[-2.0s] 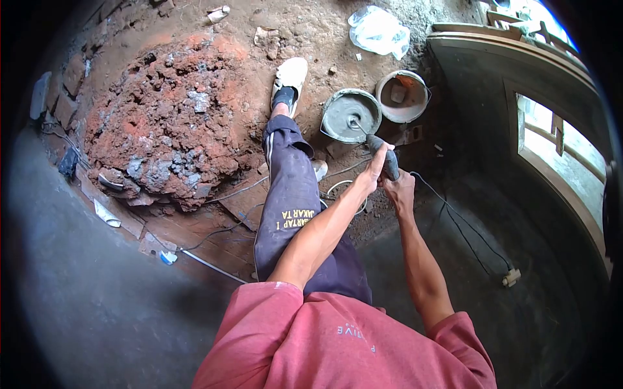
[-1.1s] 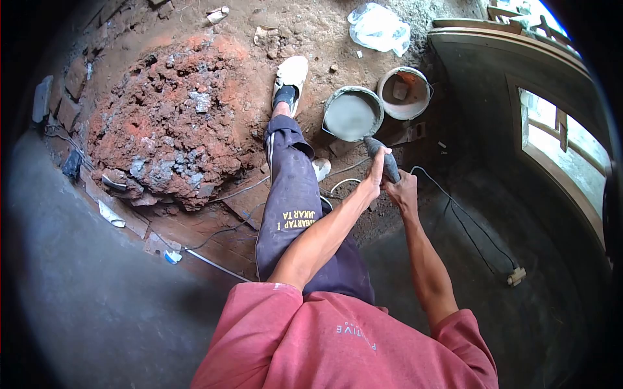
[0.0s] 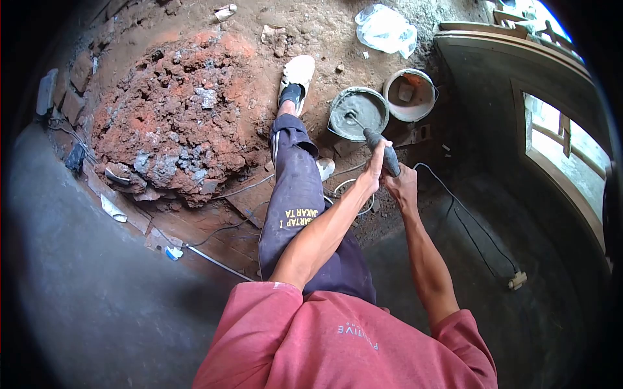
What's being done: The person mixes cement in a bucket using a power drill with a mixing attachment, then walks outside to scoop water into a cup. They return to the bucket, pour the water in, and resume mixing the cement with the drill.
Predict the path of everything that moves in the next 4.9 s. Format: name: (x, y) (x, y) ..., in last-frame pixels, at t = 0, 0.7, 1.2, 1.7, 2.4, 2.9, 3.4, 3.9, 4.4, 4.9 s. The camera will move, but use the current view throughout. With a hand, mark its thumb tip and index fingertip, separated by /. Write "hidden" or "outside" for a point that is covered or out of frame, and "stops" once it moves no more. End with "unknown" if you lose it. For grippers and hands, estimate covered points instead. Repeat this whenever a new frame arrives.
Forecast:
gray power drill with mixing attachment: (380, 145) (381, 140) (383, 140) (382, 136) (384, 135) (384, 133) stops
left hand: (388, 140)/(391, 149) (390, 136)/(392, 149) (391, 134)/(393, 148) (392, 130)/(392, 147) (395, 128)/(394, 143) (394, 127)/(395, 142) (395, 125)/(394, 140) (395, 126)/(396, 140) stops
right hand: (384, 166)/(391, 168) (382, 164)/(388, 166) (383, 162)/(390, 164) (383, 159)/(390, 163) (385, 156)/(390, 161) (383, 155)/(391, 161) (386, 153)/(392, 158) (386, 154)/(391, 158) (387, 151)/(395, 155) (390, 152)/(400, 154)

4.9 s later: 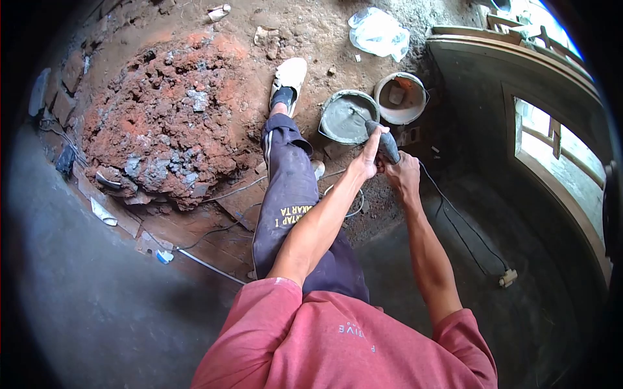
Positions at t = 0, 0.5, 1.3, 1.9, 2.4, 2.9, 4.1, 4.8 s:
gray power drill with mixing attachment: (380, 134) (383, 139) (385, 144) (381, 141) (381, 139) (387, 143) (387, 152) (381, 155)
left hand: (384, 126)/(391, 141) (388, 132)/(392, 148) (390, 139)/(393, 154) (389, 137)/(392, 151) (388, 136)/(390, 149) (397, 142)/(395, 155) (397, 148)/(394, 162) (390, 151)/(389, 165)
right hand: (382, 155)/(391, 157) (385, 160)/(393, 161) (385, 164)/(393, 167) (383, 162)/(389, 163) (384, 160)/(388, 161) (388, 166)/(390, 167) (388, 172)/(390, 176) (383, 176)/(385, 178)

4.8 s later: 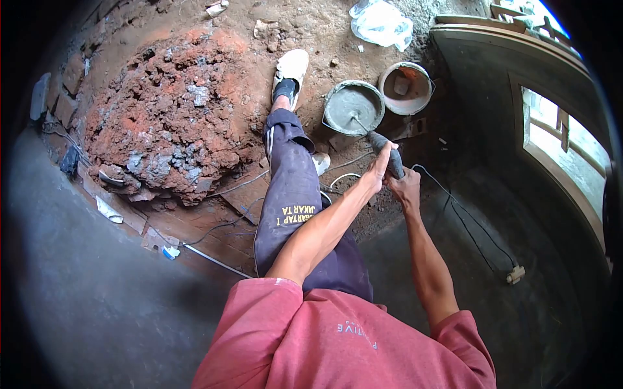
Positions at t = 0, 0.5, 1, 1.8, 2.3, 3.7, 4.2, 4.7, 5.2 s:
gray power drill with mixing attachment: (386, 147) (378, 144) (377, 137) (384, 130) (392, 133) (383, 146) (377, 144) (375, 139) (375, 132)
left hand: (394, 142)/(394, 157) (388, 140)/(392, 152) (385, 133)/(387, 143) (396, 125)/(394, 140) (403, 129)/(399, 146) (394, 144)/(394, 158) (388, 140)/(387, 153) (385, 135)/(387, 146) (385, 127)/(387, 140)
right hand: (388, 168)/(390, 171) (382, 167)/(386, 168) (379, 160)/(384, 161) (387, 152)/(390, 156) (392, 156)/(395, 158) (386, 170)/(389, 173) (380, 170)/(386, 172) (378, 165)/(384, 166) (378, 156)/(384, 158)

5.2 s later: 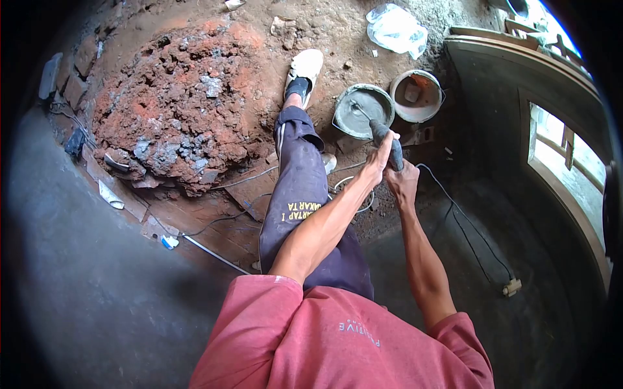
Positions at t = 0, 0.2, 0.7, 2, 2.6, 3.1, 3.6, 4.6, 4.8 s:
gray power drill with mixing attachment: (386, 136) (388, 134) (397, 133) (397, 150) (388, 146) (388, 139) (394, 136) (400, 143) (400, 145)
left hand: (396, 132)/(396, 145) (399, 131)/(399, 145) (410, 129)/(406, 145) (409, 147)/(405, 160) (399, 144)/(398, 156) (399, 138)/(399, 150) (407, 133)/(405, 147) (412, 139)/(408, 153) (412, 141)/(406, 156)
right hand: (386, 159)/(392, 162) (389, 158)/(394, 162) (397, 155)/(403, 161) (399, 174)/(402, 177) (391, 172)/(396, 175) (391, 165)/(396, 168) (395, 160)/(399, 161) (399, 163)/(402, 168) (400, 167)/(402, 169)

